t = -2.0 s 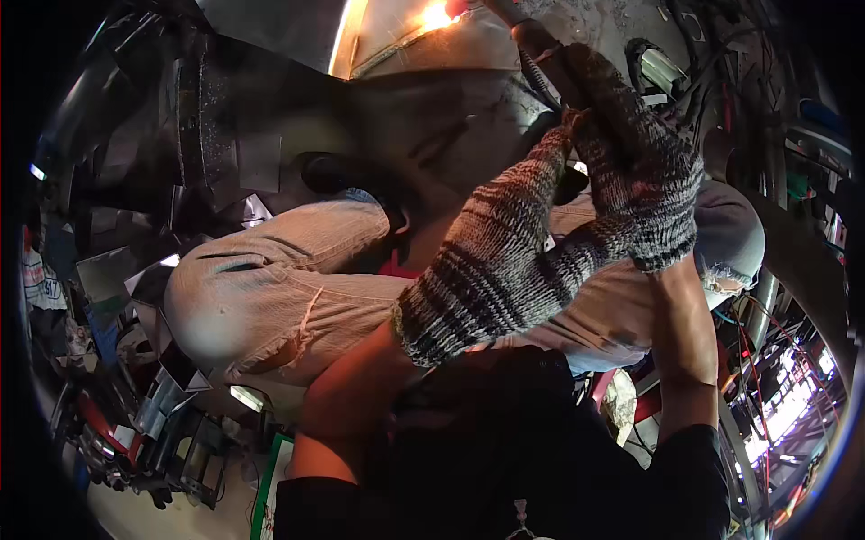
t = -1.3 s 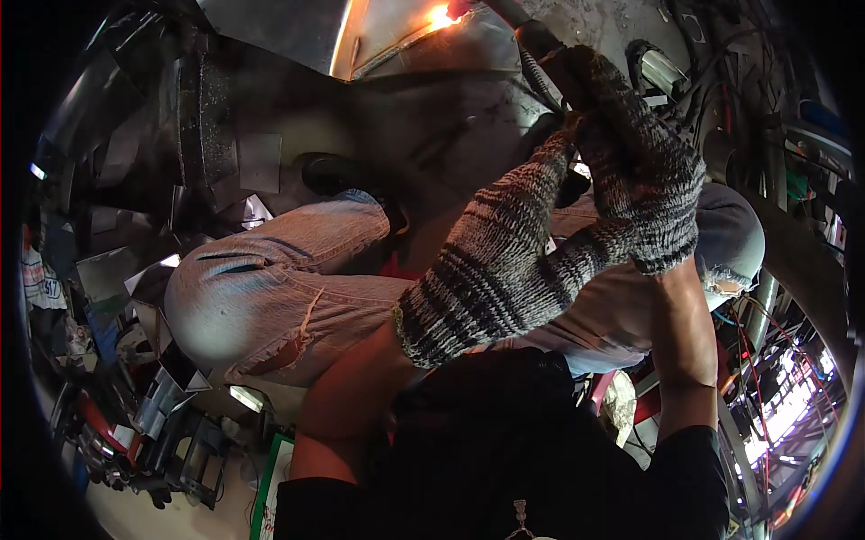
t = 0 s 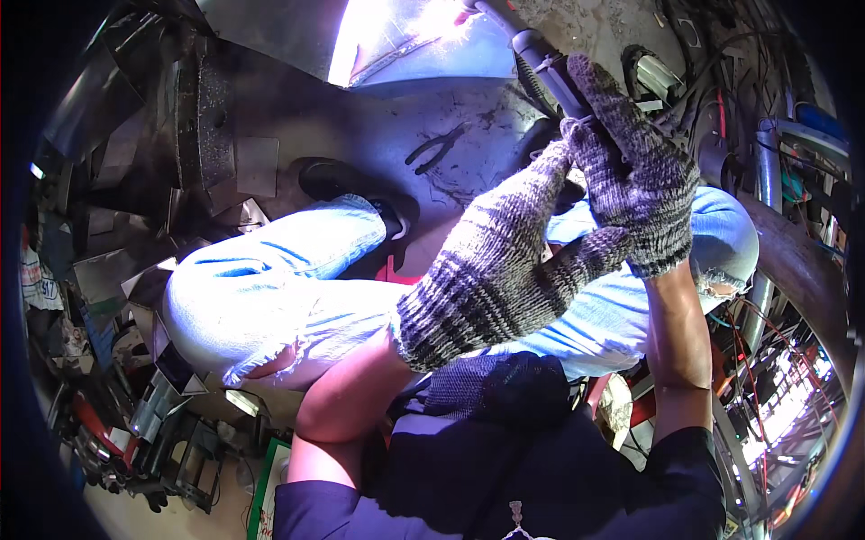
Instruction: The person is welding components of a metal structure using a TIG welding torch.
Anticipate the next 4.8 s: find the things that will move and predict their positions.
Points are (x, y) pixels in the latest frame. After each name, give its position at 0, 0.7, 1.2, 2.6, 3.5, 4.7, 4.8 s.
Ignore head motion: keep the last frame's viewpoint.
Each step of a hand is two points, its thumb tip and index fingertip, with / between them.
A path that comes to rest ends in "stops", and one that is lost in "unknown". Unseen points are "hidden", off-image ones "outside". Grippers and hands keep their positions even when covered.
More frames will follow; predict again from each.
black TIG welding torch with pink nozzle: (537, 53) (539, 54) (544, 51) stops
left hand: (611, 248)/(583, 130) (608, 240)/(597, 144) (610, 247)/(600, 159) (614, 251)/(596, 156) (609, 246)/(594, 149) (607, 254)/(589, 149) (612, 259)/(597, 151)

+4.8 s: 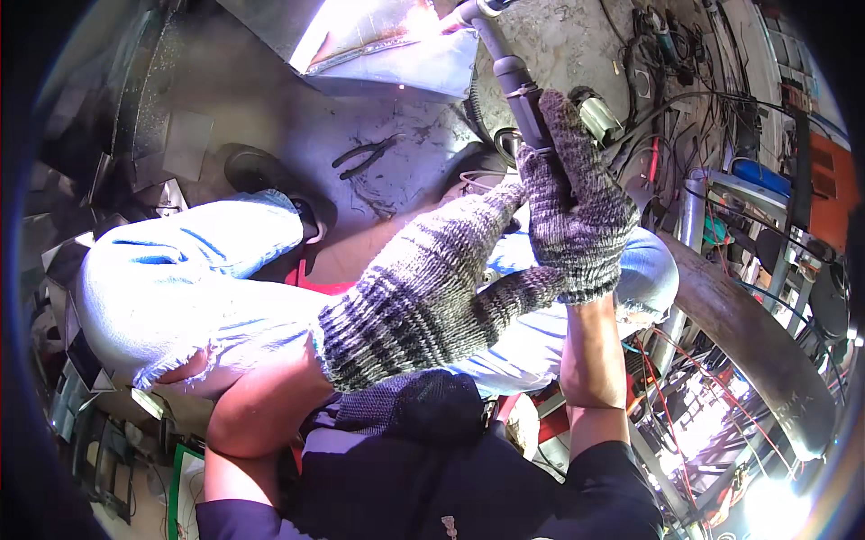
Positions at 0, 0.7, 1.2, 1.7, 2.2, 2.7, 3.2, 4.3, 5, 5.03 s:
black TIG welding torch with pink nozzle: (514, 77) (515, 77) (522, 75) (519, 77) (534, 73) (590, 84) (546, 77) stops
left hand: (539, 285)/(539, 183) (540, 289)/(532, 185) (540, 282)/(535, 189) (547, 288)/(541, 191) (536, 288)/(534, 191) (552, 338)/(553, 190) (555, 319)/(539, 180) stops
right hand: (528, 162)/(550, 108) (532, 166)/(554, 117) (535, 159)/(559, 106) (532, 158)/(556, 106) (550, 151)/(575, 103) (582, 170)/(619, 123) (555, 162)/(583, 107) (548, 160)/(574, 111) stops

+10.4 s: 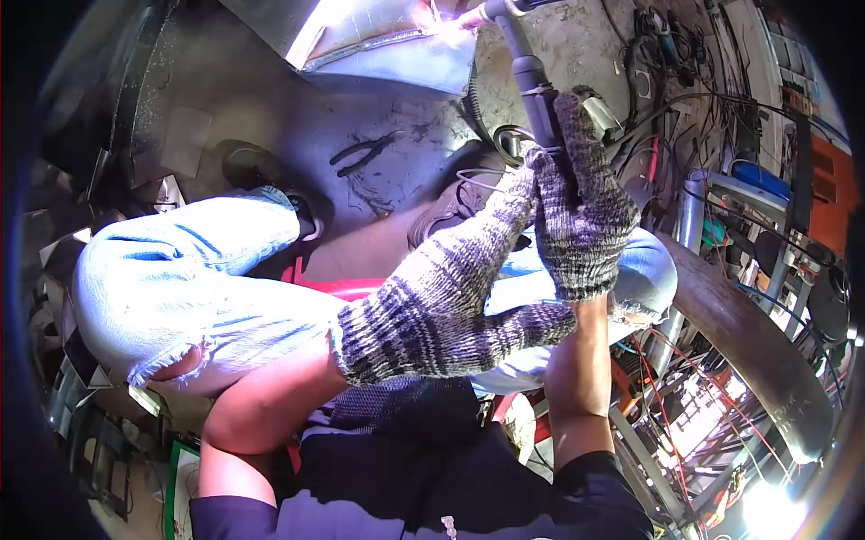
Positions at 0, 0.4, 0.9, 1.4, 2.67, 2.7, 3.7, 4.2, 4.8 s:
left hand: (555, 324)/(545, 176) (555, 338)/(552, 185) (552, 338)/(576, 196) (568, 315)/(591, 213) (554, 334)/(547, 185) (558, 333)/(547, 180) (545, 323)/(530, 179) (545, 332)/(574, 189) (544, 331)/(564, 187)

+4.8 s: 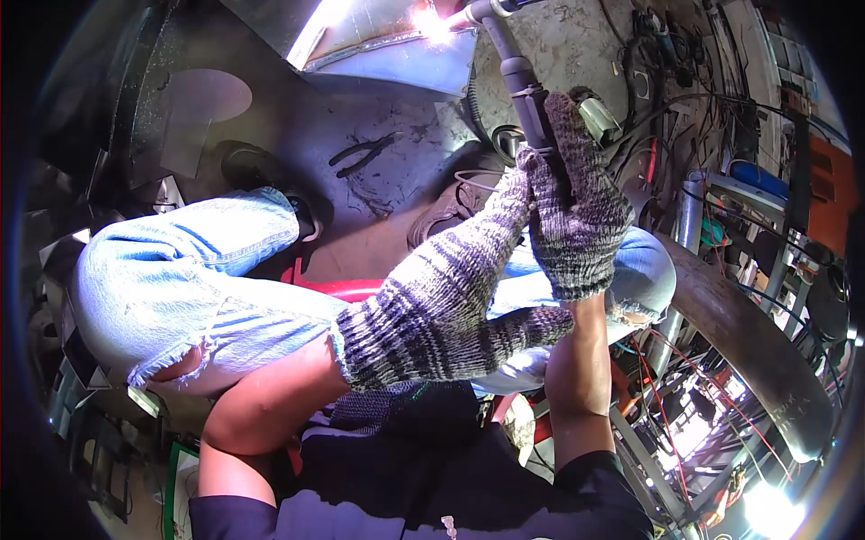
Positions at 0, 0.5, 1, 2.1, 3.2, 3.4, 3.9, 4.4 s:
left hand: (544, 331)/(564, 187) (553, 336)/(561, 181) (550, 329)/(539, 166) (552, 325)/(538, 165) (552, 324)/(531, 168) (553, 328)/(536, 179) (546, 331)/(546, 178) (553, 328)/(534, 178)

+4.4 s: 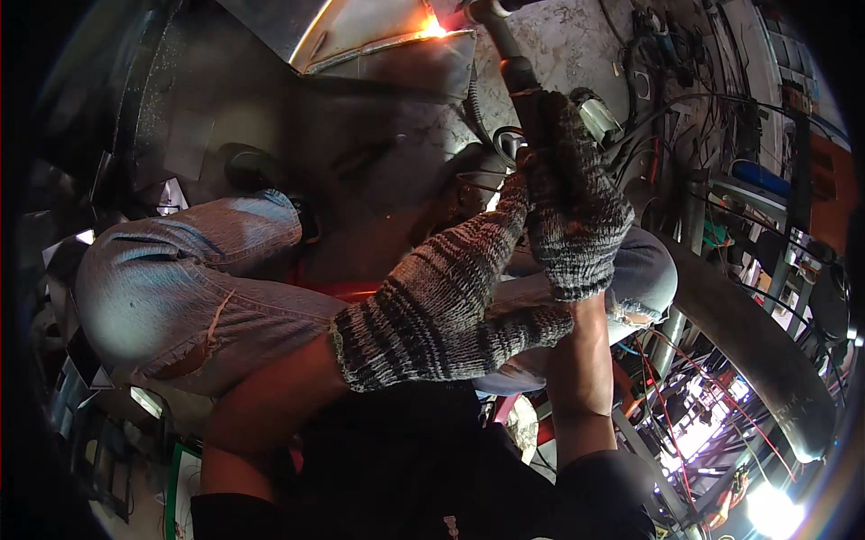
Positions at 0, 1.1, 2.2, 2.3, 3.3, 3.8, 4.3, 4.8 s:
black TIG welding torch with pink nozzle: (520, 78) (543, 80) (546, 81) (545, 81) (546, 82) (670, 105) (655, 108) (671, 113)
left hand: (552, 327)/(533, 178) (542, 325)/(547, 221) (548, 331)/(548, 200) (548, 331)/(548, 200) (552, 327)/(549, 203) (533, 336)/(546, 235) (516, 284)/(512, 215) (487, 255)/(484, 199)
right hand: (531, 161)/(553, 113) (547, 163)/(571, 115) (549, 161)/(573, 113) (548, 160)/(573, 112) (553, 162)/(577, 120) (648, 161)/(615, 150) (630, 163)/(604, 161) (610, 153)/(602, 146)

